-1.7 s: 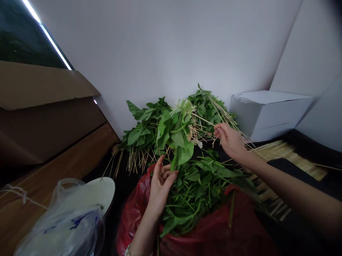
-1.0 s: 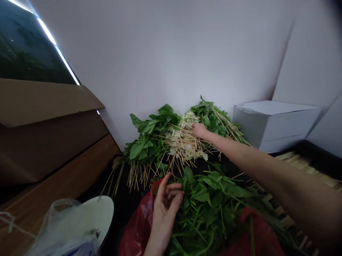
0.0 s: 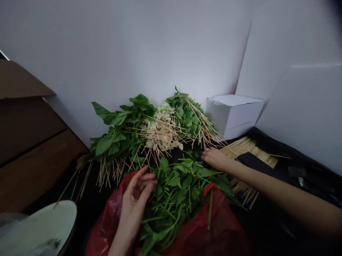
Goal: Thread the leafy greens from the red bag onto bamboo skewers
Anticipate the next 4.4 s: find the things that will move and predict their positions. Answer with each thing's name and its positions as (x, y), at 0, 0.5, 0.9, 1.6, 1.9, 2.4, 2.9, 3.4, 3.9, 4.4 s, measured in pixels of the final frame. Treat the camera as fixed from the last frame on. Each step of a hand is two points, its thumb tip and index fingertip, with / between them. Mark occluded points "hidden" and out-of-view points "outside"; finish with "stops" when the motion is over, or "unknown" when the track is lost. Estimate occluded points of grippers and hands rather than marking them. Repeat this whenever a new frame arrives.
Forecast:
bamboo skewer: hidden hidden (224, 160) (200, 166) (204, 175) (205, 166) (199, 170) (207, 170) (203, 171) (201, 176)
straight green stem: hidden hidden hidden (157, 173) (154, 185) (151, 196) (150, 199) (149, 196) (146, 210) (144, 179)
left hand: (151, 181)/(146, 168) (153, 182)/(149, 170) (156, 183)/(155, 174) (157, 183)/(157, 178) (146, 181)/(149, 183) (148, 182)/(151, 173) (150, 186)/(150, 176) (148, 185)/(149, 177) (155, 189)/(156, 184) (142, 182)/(143, 178)
right hand: (206, 160)/(205, 161) (190, 152)/(188, 153) (196, 166)/(198, 163) (179, 175)/(174, 175) (166, 200)/(169, 181) (166, 172)/(168, 171) (165, 177)/(158, 168) (168, 176)/(165, 178) (170, 180)/(167, 185) (170, 177)/(169, 181)

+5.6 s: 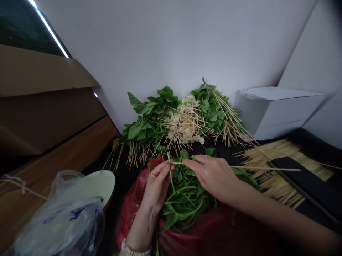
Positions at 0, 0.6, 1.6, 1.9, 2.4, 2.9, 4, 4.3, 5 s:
bamboo skewer: (234, 167) (232, 174) (234, 160) (238, 158) (237, 164) (237, 165) (232, 172) (240, 159) (244, 156)
straight green stem: (171, 174) (174, 176) (186, 158) (188, 160) (186, 173) (185, 173) (181, 179) (188, 158) (190, 156)
curved green stem: hidden hidden hidden (172, 172) (171, 169) (172, 169) (178, 173) (185, 154) (187, 152)
left hand: (172, 166)/(170, 161) (175, 169)/(175, 165) (184, 180)/(184, 179) (174, 167)/(175, 161) (170, 165)/(172, 161) (172, 166)/(173, 161) (180, 171)/(180, 170) (189, 179)/(187, 180) (189, 191)/(188, 176)
right hand: (196, 167)/(184, 164) (194, 171)/(185, 172) (200, 154)/(192, 155) (202, 152)/(194, 152) (198, 166)/(194, 169) (196, 166)/(193, 170) (194, 170)/(188, 174) (203, 153)/(196, 155) (206, 149)/(198, 151)

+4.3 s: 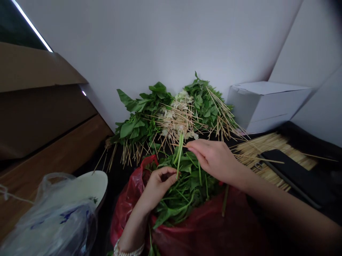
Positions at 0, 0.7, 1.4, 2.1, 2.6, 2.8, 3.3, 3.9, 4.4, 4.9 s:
bamboo skewer: (230, 154) (233, 151) (234, 148) (232, 150) (233, 149) (232, 151) (223, 154) (224, 158) (225, 162) (221, 165)
straight green stem: (180, 155) (181, 153) (185, 147) (182, 152) (183, 150) (182, 152) (179, 159) (176, 174) (174, 173) (171, 176)
curved green stem: (177, 151) (179, 149) (183, 143) (180, 147) (180, 147) (179, 149) (177, 154) (173, 167) (172, 167) (169, 171)
thin green stem: hidden hidden (182, 187) (176, 186) (173, 186) (174, 188) (169, 188) (167, 188) (167, 188) (171, 190)
left hand: (182, 176)/(180, 176) (183, 187)/(182, 173) (168, 165)/(170, 177) (170, 168)/(168, 165) (161, 161)/(161, 161) (161, 160)/(162, 153) (165, 165)/(164, 160) (165, 165)/(164, 160) (168, 167)/(165, 162) (171, 167)/(172, 164)
right hand: (194, 149)/(187, 151) (197, 146)/(190, 148) (198, 140)/(191, 140) (195, 143)/(189, 146) (197, 142)/(190, 143) (194, 145)/(189, 148) (191, 152)/(185, 155) (187, 159)/(180, 164) (189, 164)/(181, 165) (184, 167)/(176, 167)

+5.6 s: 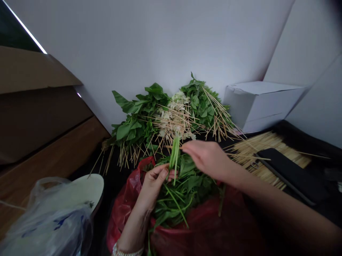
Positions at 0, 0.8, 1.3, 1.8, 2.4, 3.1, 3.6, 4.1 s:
bamboo skewer: (219, 153) (219, 155) (217, 148) (215, 155) (213, 150) (207, 162) (216, 145) (213, 151)
straight green stem: (176, 161) (187, 166) (187, 154) (182, 162) (190, 172) (181, 177) (189, 159) (183, 161)
curved green stem: (174, 153) (184, 165) (182, 150) (178, 158) (198, 172) (176, 174) (183, 153) (178, 158)
thin green stem: (172, 155) (180, 167) (178, 152) (174, 160) (173, 168) (172, 179) (178, 161) (174, 164)
green leaf with stalk: hidden hidden (175, 156) (171, 160) (169, 165) (167, 165) (168, 169) (165, 181)
left hand: (169, 170)/(172, 166) (171, 169)/(173, 167) (168, 168)/(166, 164) (163, 165)/(161, 164) (156, 162)/(155, 165) (160, 165)/(160, 158) (160, 166)/(158, 165) (163, 165)/(159, 169)
right hand: (188, 151)/(184, 155) (198, 167)/(194, 165) (193, 161)/(190, 158) (190, 172)/(190, 169) (198, 161)/(194, 158) (185, 170)/(198, 174) (192, 146)/(199, 159) (188, 156)/(199, 165)

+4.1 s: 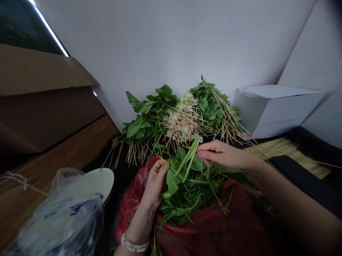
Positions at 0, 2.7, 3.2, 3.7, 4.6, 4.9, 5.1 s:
bamboo skewer: (222, 153) (211, 161) hidden hidden (218, 161) (231, 148) (231, 150)
straight green stem: (191, 161) (187, 174) hidden hidden (183, 180) (192, 154) (189, 154)
curved green stem: (186, 157) (183, 173) hidden hidden (180, 175) hidden hidden
green leaf with stalk: (173, 179) (176, 176) (176, 176) (176, 178) (175, 182) (181, 152) (180, 150)
left hand: (171, 164)/(166, 167) (174, 166)/(173, 162) (174, 166)/(172, 161) (174, 166)/(172, 164) (176, 168)/(173, 166) (178, 170)/(175, 165) (183, 173)/(180, 170)
right hand: (197, 156)/(207, 166) (195, 159)/(188, 163) unknown

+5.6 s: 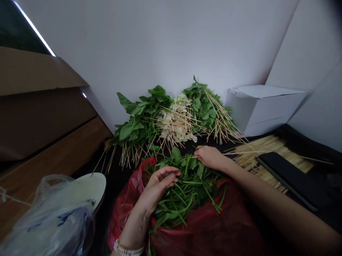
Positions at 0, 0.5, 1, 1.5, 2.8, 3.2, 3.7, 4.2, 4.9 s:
bamboo skewer: (222, 154) (208, 156) (207, 167) (217, 142) (207, 160) (207, 165) (206, 170) (206, 160) (218, 130)
straight green stem: (187, 166) (188, 163) (190, 159) (192, 154) (173, 175) (170, 179) (173, 181) (176, 176) (201, 130)
green leaf with stalk: (177, 162) (169, 148) (168, 151) (178, 157) (169, 177) hidden hidden hidden hidden
broad green leaf: hidden (183, 161) (177, 177) (167, 183) (161, 195) (161, 197) (163, 198) (162, 194) (194, 147)
left hand: (177, 174)/(178, 171) (174, 172)/(173, 161) (166, 167)/(165, 166) (162, 163)/(161, 157) (166, 166)/(165, 162) (169, 169)/(170, 170) (173, 172)/(173, 171) (162, 166)/(169, 167) (165, 179)/(166, 166)
right hand: (199, 157)/(197, 160) (185, 154)/(197, 162) (179, 167)/(182, 173) (199, 140)/(192, 141) (185, 163)/(180, 168) (182, 167)/(181, 173) (181, 172)/(179, 176) (183, 161)/(181, 166) (205, 128)/(203, 134)

